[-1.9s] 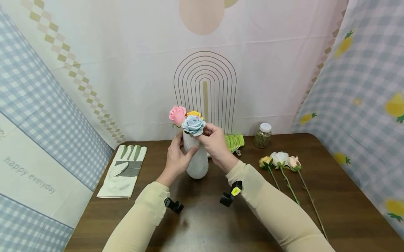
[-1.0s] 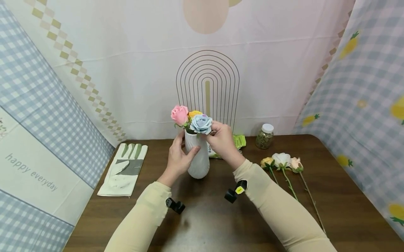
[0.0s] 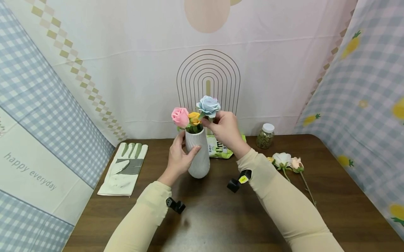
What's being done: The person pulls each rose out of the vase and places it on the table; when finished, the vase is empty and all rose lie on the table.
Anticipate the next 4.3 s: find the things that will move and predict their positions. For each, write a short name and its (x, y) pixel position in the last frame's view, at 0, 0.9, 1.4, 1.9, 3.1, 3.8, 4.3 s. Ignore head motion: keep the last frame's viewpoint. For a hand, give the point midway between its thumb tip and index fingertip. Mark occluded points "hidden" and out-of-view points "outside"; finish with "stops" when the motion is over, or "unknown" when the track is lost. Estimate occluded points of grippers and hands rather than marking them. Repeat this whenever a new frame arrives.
light blue rose: (208, 107) (224, 106) (260, 103) (312, 103) (257, 158) (256, 164) (256, 165)
right hand: (204, 120) (213, 117) (241, 110) (288, 114) (261, 174) (261, 179) (261, 180)

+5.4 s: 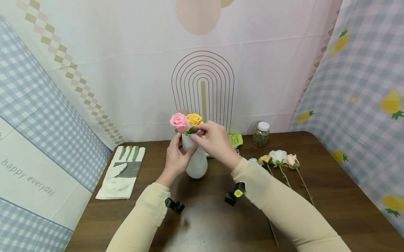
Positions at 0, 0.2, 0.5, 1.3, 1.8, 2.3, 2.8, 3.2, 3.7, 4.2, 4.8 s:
pink rose: (180, 123) (180, 123) (179, 123) (208, 106) (226, 106) (254, 98) (318, 104) (304, 126) (256, 142) (238, 153) (239, 158)
right hand: (193, 135) (190, 133) (187, 135) (202, 119) (214, 115) (236, 107) (290, 108) (288, 137) (258, 157) (243, 170) (242, 173)

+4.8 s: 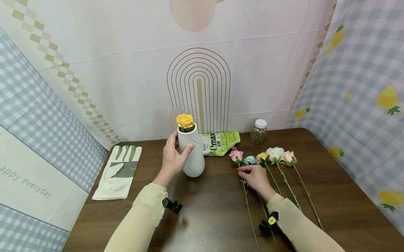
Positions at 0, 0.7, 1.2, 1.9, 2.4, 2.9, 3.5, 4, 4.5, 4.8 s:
bright yellow rose: (185, 121) (185, 121) (185, 121) (182, 123) (181, 122) (192, 113) (202, 117) (200, 116) (209, 103) (211, 105)
right hand: (240, 171) (240, 172) (224, 142) (185, 126) (183, 127) (189, 121) (195, 128) (196, 127) (200, 118) (201, 119)

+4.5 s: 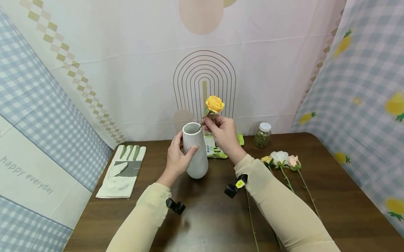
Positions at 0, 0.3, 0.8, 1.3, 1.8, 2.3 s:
bright yellow rose: (215, 105) (216, 106) (247, 99) (304, 101) (248, 136) (227, 155)
right hand: (205, 119) (206, 120) (228, 109) (277, 109) (243, 149) (230, 167)

